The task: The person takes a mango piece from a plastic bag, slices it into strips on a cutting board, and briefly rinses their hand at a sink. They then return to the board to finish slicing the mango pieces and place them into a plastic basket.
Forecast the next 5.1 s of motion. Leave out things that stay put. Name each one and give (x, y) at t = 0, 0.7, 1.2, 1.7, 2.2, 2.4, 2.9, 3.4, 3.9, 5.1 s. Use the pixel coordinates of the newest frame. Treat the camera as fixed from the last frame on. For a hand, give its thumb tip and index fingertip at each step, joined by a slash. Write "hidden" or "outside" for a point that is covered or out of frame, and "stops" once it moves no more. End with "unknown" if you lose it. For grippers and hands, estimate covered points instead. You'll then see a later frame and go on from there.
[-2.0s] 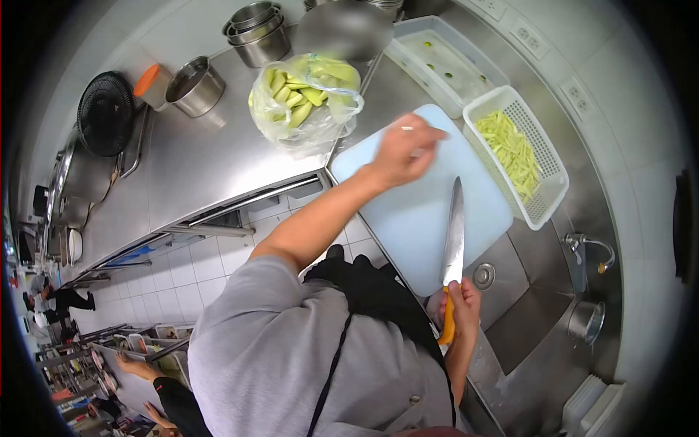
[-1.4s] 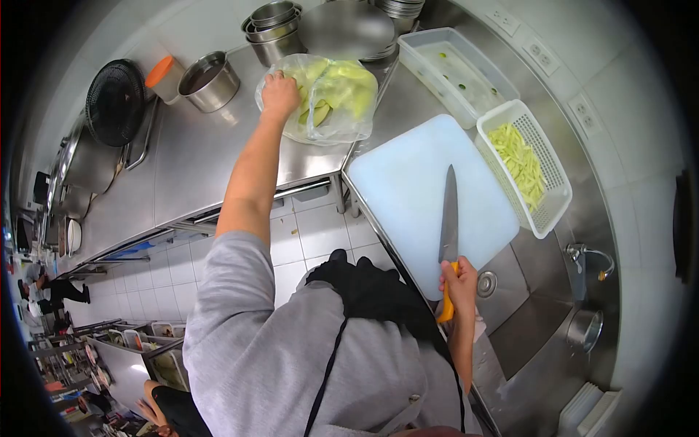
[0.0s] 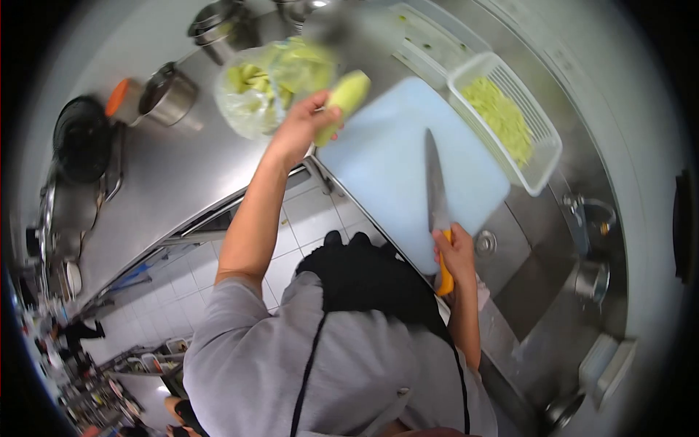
chef's knife with orange handle: (439, 210) (438, 215) (437, 213) (446, 215) (441, 217) (442, 219) (440, 225) (435, 215) (436, 201) (436, 201)
peeled green mango piece: (342, 106) (405, 171) (409, 173) (414, 170) (414, 171) (410, 178) (413, 175) (415, 184) stops
left hand: (335, 110)/(342, 100) (395, 170)/(403, 159) (396, 173)/(406, 163) (401, 175)/(415, 162) (406, 170)/(407, 169) (395, 174)/(412, 165) (396, 173)/(409, 160) (401, 174)/(414, 168) stops
right hand: (433, 231)/(441, 240) (435, 240)/(442, 243) (437, 238)/(445, 233) (445, 239)/(452, 236) (442, 240)/(449, 234) (442, 242)/(449, 238) (443, 247)/(451, 242) (441, 247)/(449, 240) (505, 224)/(506, 224) (575, 221)/(572, 223)

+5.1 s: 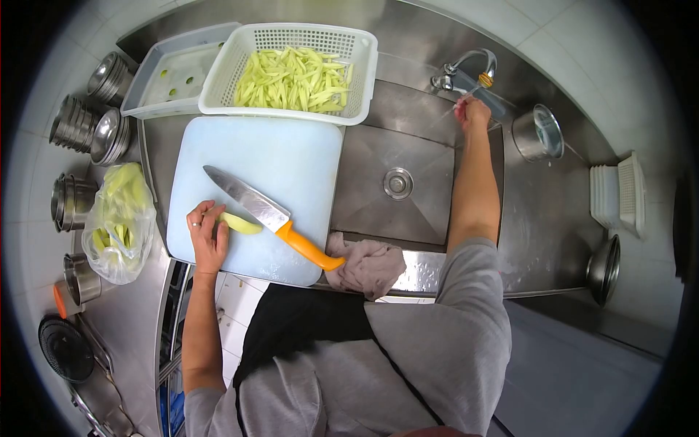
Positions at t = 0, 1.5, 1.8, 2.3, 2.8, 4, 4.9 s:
right hand: (466, 92)/(463, 98) (460, 82)/(461, 88) (470, 83)/(471, 92) (435, 144)/(436, 139) (468, 134)/(468, 137) (465, 82)/(462, 89) (464, 86)/(460, 89)

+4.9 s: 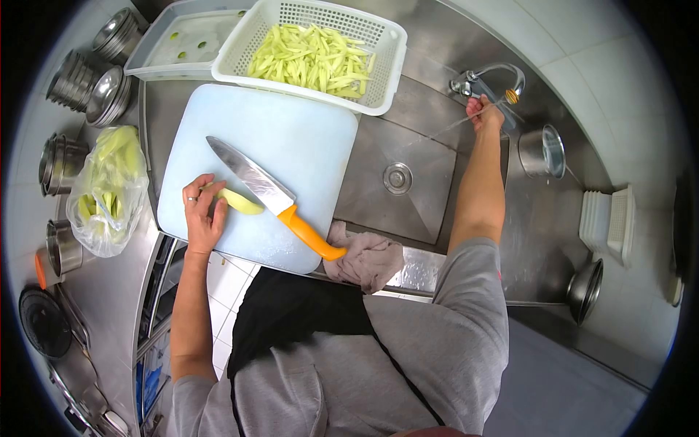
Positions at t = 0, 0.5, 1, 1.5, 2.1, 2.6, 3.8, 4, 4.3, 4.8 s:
chef's knife with orange handle: (274, 198) (274, 198) (274, 198) (279, 190) (285, 216) (287, 222) (286, 222) (282, 217) (271, 209) (258, 200)
left hand: (220, 200)/(222, 184) (220, 200)/(222, 183) (221, 203)/(222, 185) (227, 202)/(219, 188) (227, 203)/(220, 194) (232, 201)/(226, 194) (234, 202)/(229, 195) (234, 203)/(225, 196) stops
right hand: (481, 94)/(476, 97) (483, 93)/(479, 97) (467, 145)/(464, 145) (292, 221)/(290, 200) (298, 241)/(307, 234) (303, 247)/(314, 242) (308, 244)/(320, 238) (305, 239)/(315, 236) (293, 232)/(305, 229) (277, 224)/(286, 222)

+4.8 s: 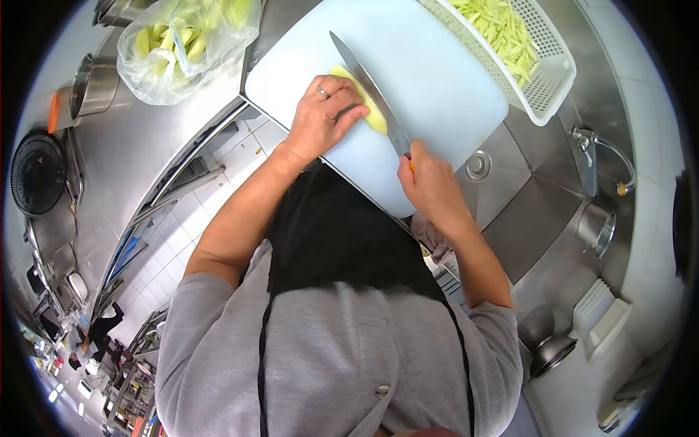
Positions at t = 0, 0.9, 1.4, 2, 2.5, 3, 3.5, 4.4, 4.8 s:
chef's knife with orange handle: (390, 121) (411, 156) (408, 156) (396, 144) (389, 138) (397, 159) (432, 165) (436, 169) (442, 173)
peeled green mango piece: (362, 99) (366, 103) (363, 101) (358, 99) (357, 100) (356, 99) (362, 98) (337, 43) (337, 43)
thin mango slice: hidden hidden (400, 115) (400, 115) (400, 115) (400, 115) (400, 115) (409, 108) (416, 104)
right hand: (404, 159)/(413, 162) (420, 184)/(429, 187) (419, 184)/(429, 189) (408, 172)/(418, 178) (401, 162)/(410, 165) (406, 183)/(415, 183) (429, 198)/(439, 204) (430, 198)/(441, 202) (436, 199)/(445, 202)

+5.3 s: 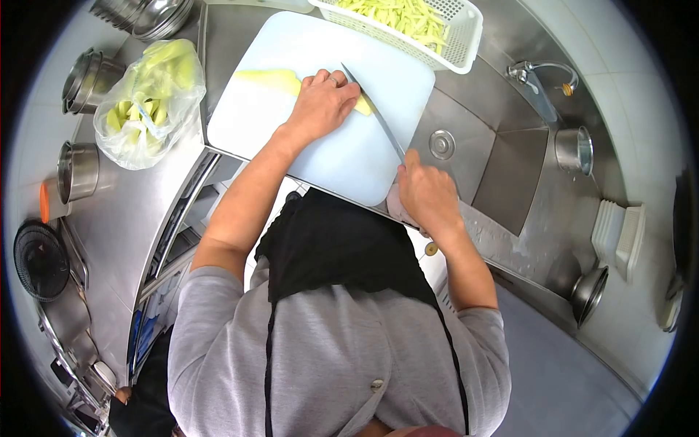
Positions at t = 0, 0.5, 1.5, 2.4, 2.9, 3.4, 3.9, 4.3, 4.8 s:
chef's knife with orange handle: (396, 145) (391, 135) (376, 129) (373, 131) (376, 125) (361, 137) (365, 142) (368, 145) (377, 142)
peeled green mango piece: (272, 79) (272, 79) (272, 79) (272, 79) (276, 79) (278, 89) (294, 92) (289, 95) (318, 113)
left hand: (351, 100)/(351, 96) (349, 103)/(349, 97) (333, 95)/(333, 94) (323, 91)/(323, 90) (287, 87)/(285, 76) (271, 100)/(270, 83) (282, 106)/(274, 93) (268, 69)/(264, 54) (314, 125)/(325, 107)
right hand: (402, 169)/(413, 170) (404, 160)/(410, 161) (389, 151)/(394, 150) (383, 152)/(393, 153) (385, 145)/(395, 147) (372, 156)/(384, 158) (373, 160)/(387, 161) (378, 163)/(388, 166) (385, 161)/(396, 164)

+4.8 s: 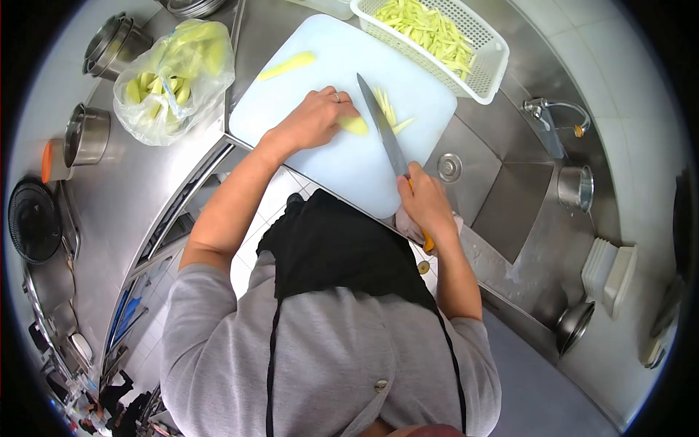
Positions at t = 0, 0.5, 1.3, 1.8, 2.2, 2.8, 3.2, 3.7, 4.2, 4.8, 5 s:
chef's knife with orange handle: (396, 157) (400, 164) (395, 159) (391, 160) (384, 155) (378, 154) (376, 151) (374, 155) (371, 148) (365, 149) (364, 148)
peeled green mango piece: (342, 120) (353, 120) (350, 119) (347, 121) (346, 120) (338, 118) (333, 115) (328, 114) (326, 112) (320, 113) (319, 113)
left hand: (339, 131)/(352, 116) (352, 124)/(354, 119) (347, 121)/(349, 114) (343, 121)/(343, 116) (339, 122)/(341, 117) (331, 117)/(332, 113) (322, 112)/(323, 111) (313, 116)/(317, 108) (310, 111)/(312, 106) (307, 117)/(309, 111) (305, 114)/(306, 109)
right hand: (402, 177)/(411, 181) (412, 190)/(419, 192) (408, 181)/(412, 183) (406, 184)/(412, 186) (394, 174)/(401, 177) (390, 172)/(397, 173) (390, 172)/(397, 172) (388, 178)/(396, 177) (385, 167)/(394, 168) (375, 165)/(383, 165) (379, 170)/(388, 171)

